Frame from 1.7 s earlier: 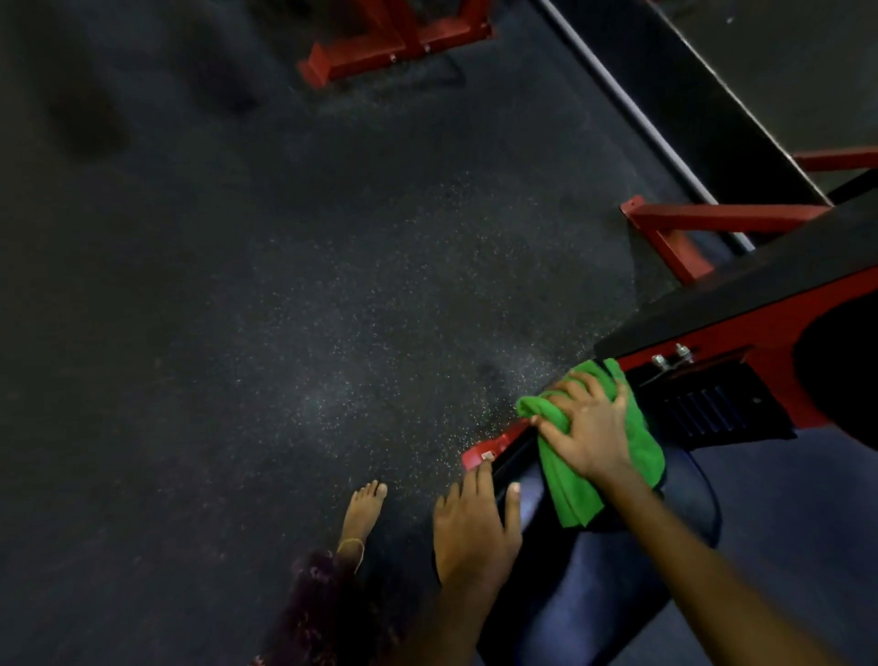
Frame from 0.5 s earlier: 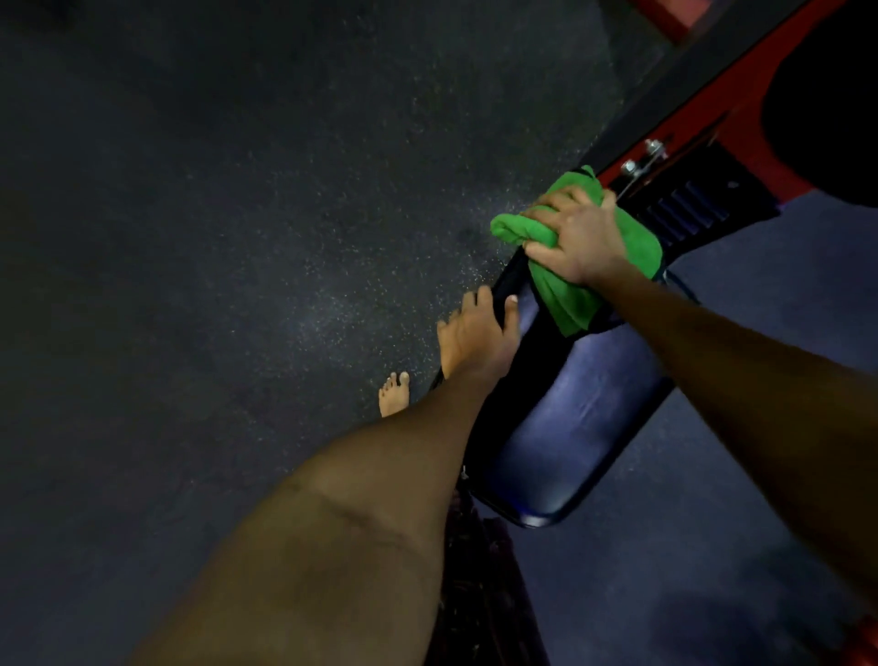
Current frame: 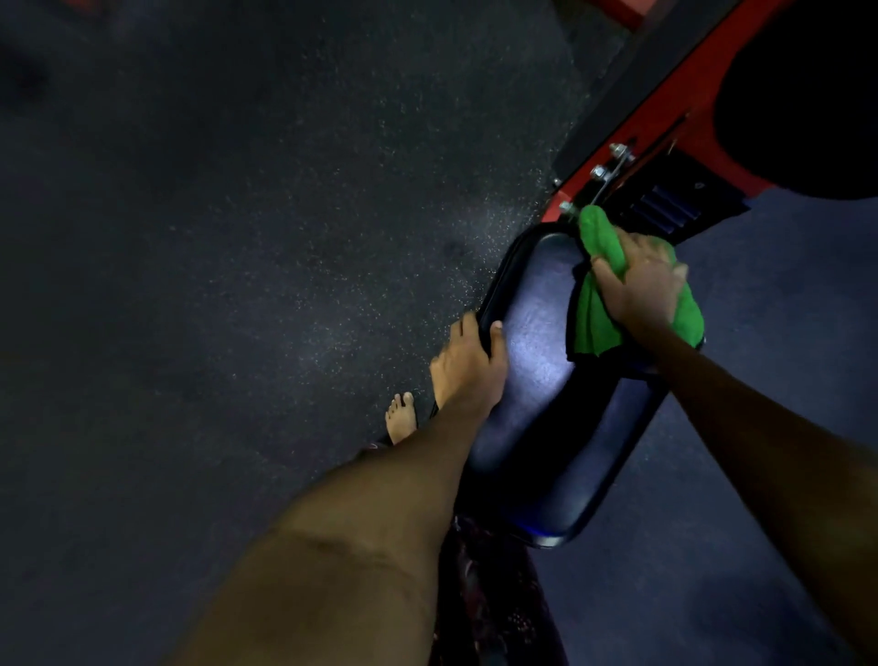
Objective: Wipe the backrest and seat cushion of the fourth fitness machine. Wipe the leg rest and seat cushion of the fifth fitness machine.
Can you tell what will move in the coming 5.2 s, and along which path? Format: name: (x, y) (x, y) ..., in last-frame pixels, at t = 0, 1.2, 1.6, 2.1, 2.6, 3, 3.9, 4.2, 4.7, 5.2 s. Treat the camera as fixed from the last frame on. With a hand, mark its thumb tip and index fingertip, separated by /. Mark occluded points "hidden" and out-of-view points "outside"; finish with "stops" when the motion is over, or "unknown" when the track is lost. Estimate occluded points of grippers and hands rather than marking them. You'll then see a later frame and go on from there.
green cleaning cloth: (634, 288) (550, 507) outside outside outside outside outside outside outside outside
left hand: (495, 324)/(475, 317) (539, 494)/(537, 420) outside unknown
right hand: (598, 257)/(617, 231) (623, 462)/(619, 444) outside outside outside outside outside outside outside outside

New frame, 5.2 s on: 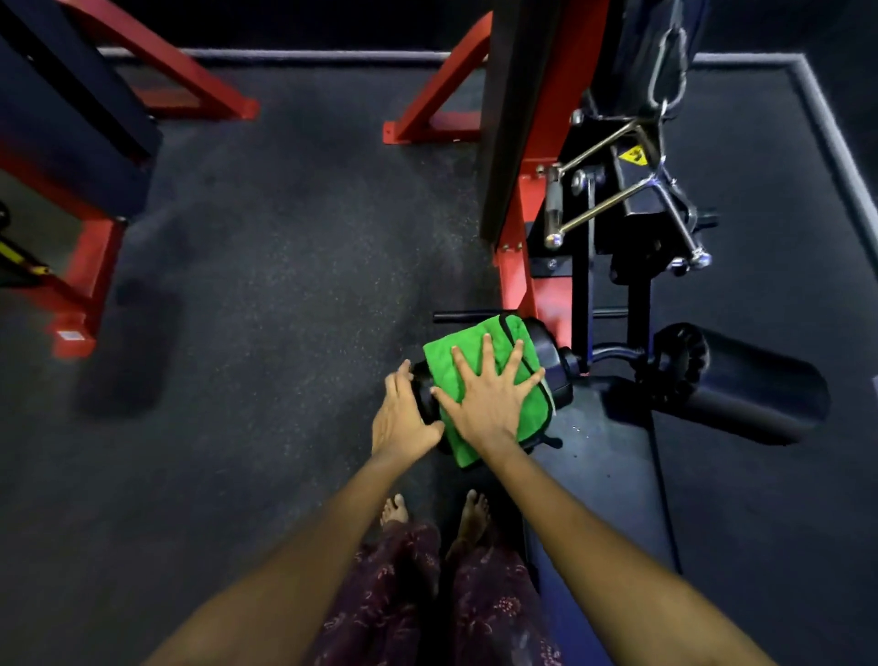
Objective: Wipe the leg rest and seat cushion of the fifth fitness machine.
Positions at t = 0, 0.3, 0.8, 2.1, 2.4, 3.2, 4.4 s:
green cleaning cloth: (490, 386) (494, 377) (513, 370) (494, 394) (494, 379) (526, 388) (516, 389)
black roller pad: (492, 378) (491, 378) (485, 384) (493, 383) (496, 385) (495, 391) (498, 396)
left hand: (443, 421)/(408, 361) (450, 433)/(413, 357) (449, 437)/(412, 357) (453, 435)/(420, 374) (451, 433)/(419, 351) (454, 443)/(425, 376) (460, 441)/(426, 375)
right hand: (432, 386)/(456, 344) (452, 367)/(469, 334) (474, 356)/(493, 323) (454, 393)/(458, 349) (446, 371)/(458, 334) (486, 375)/(501, 337) (476, 373)/(492, 339)

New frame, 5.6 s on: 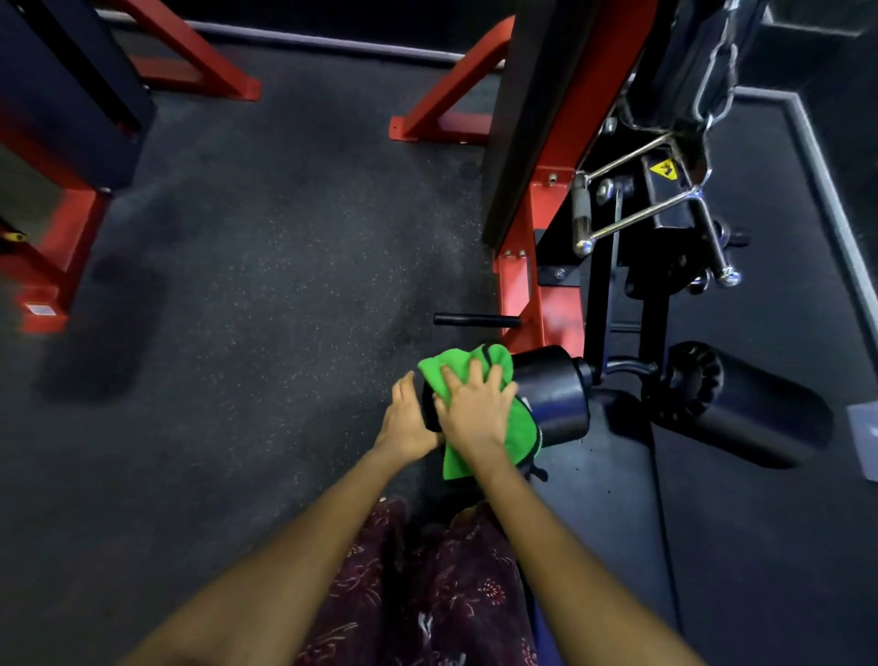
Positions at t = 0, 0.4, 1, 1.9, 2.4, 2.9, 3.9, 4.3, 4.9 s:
green cleaning cloth: (479, 409) (481, 422) (556, 382) (534, 395) (495, 407) (483, 405) (546, 377) (472, 412) (492, 401)
left hand: (454, 434)/(411, 374) (448, 441)/(425, 390) (461, 456)/(418, 359) (473, 427)/(431, 362) (460, 424)/(433, 374) (447, 408)/(415, 344) (474, 437)/(425, 370) (444, 441)/(400, 376) (457, 430)/(398, 352)
right hand: (438, 392)/(448, 358) (439, 422)/(441, 387) (519, 360)/(533, 338) (499, 375)/(504, 344) (462, 389)/(466, 354) (444, 390)/(447, 358) (513, 351)/(527, 324) (436, 411)/(434, 374) (460, 386)/(459, 351)

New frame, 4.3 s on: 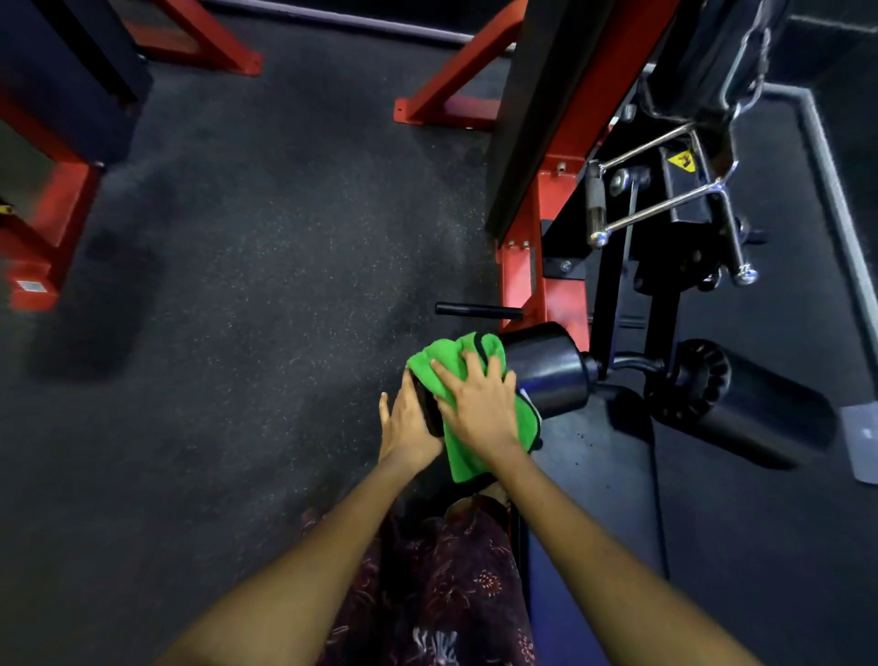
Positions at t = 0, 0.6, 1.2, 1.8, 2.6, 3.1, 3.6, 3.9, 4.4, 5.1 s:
green cleaning cloth: (476, 404) (497, 393) (525, 386) (515, 394) (553, 376) (551, 370) (475, 388) (516, 402) (486, 405) (485, 414)
left hand: (447, 432)/(403, 366) (460, 422)/(402, 341) (467, 416)/(422, 330) (466, 430)/(434, 362) (472, 406)/(437, 345) (479, 430)/(433, 357) (432, 442)/(405, 397) (451, 413)/(410, 362) (452, 416)/(424, 330) (447, 434)/(434, 347)
right hand: (440, 402)/(438, 364) (465, 377)/(464, 342) (493, 363)/(498, 331) (482, 376)/(484, 340) (524, 348)/(537, 321) (519, 342)/(529, 315) (428, 372)/(437, 347) (483, 420)/(480, 371) (441, 395)/(445, 356) (443, 427)/(450, 378)

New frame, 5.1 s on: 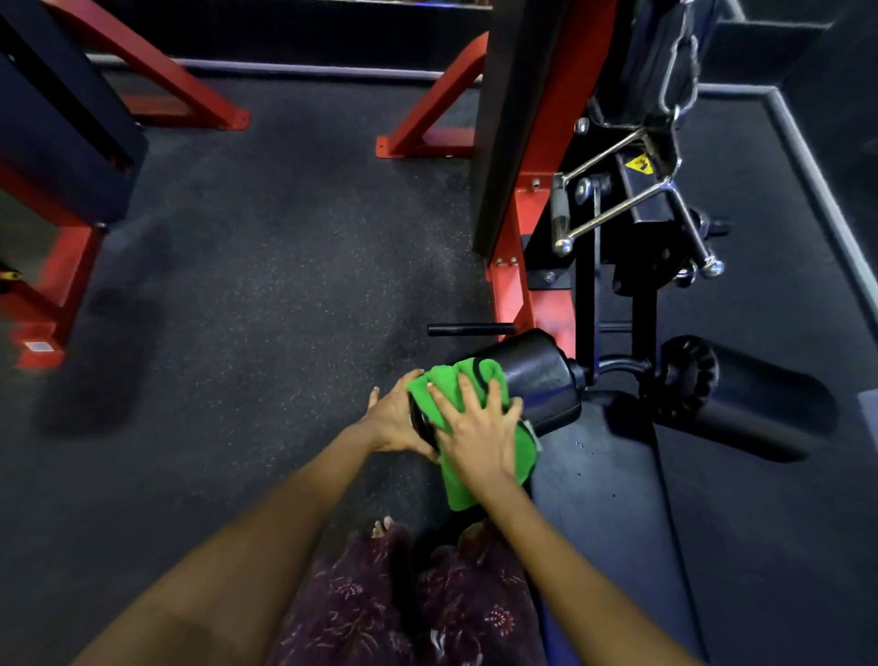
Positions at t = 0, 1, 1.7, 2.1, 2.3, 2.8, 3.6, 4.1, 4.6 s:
green cleaning cloth: (473, 430) (488, 399) (508, 383) (478, 445) (465, 420) (542, 374) (524, 388) (498, 438) (536, 433)
black roller pad: (499, 395) (508, 397) (505, 402) (502, 401) (506, 401) (499, 408) (501, 411) (503, 409) (472, 396)
left hand: (437, 454)/(419, 368) (442, 450)/(411, 374) (463, 451)/(414, 384) (453, 455)/(383, 373) (441, 445)/(386, 381) (448, 441)/(402, 347) (453, 511)/(423, 411) (448, 480)/(448, 427) (523, 383)/(533, 386)
right hand: (433, 446)/(435, 397) (435, 374)/(447, 352) (456, 354)/(473, 343) (457, 481)/(441, 430) (416, 406)/(416, 382) (505, 340)/(517, 324) (476, 355)/(496, 343) (466, 450)/(460, 402) (581, 400)/(618, 389)

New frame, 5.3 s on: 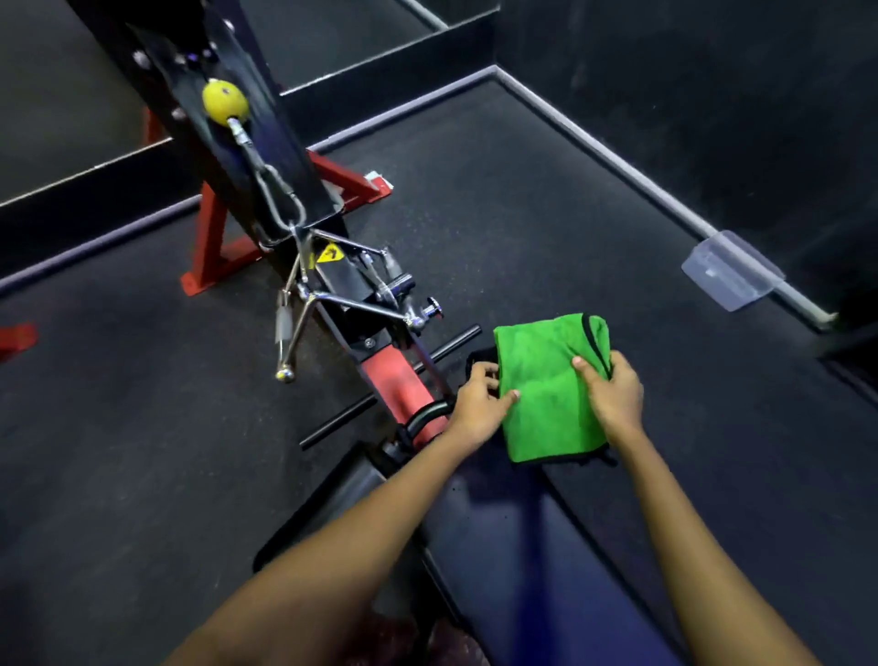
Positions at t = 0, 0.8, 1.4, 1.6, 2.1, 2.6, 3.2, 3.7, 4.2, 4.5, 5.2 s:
green cleaning cloth: (553, 387) (529, 384) (554, 381) (575, 372) (586, 369) (585, 369) (594, 374) (573, 373) (542, 373) (574, 365) (522, 374)
left hand: (517, 401)/(497, 378) (497, 416)/(469, 345) (505, 419)/(475, 337) (504, 421)/(474, 339) (504, 420)/(474, 340) (502, 422)/(474, 341) (510, 423)/(475, 343) (513, 412)/(478, 352) (502, 404)/(468, 352) (503, 423)/(467, 344) (487, 395)/(472, 352)
right hand: (575, 361)/(588, 357) (492, 371)/(519, 343) (519, 358)/(550, 339) (537, 349)/(567, 335) (555, 347)/(581, 331) (559, 343)/(581, 327) (567, 347)/(594, 330) (547, 346)/(572, 328) (509, 346)/(528, 331) (540, 332)/(567, 323) (484, 352)/(502, 335)

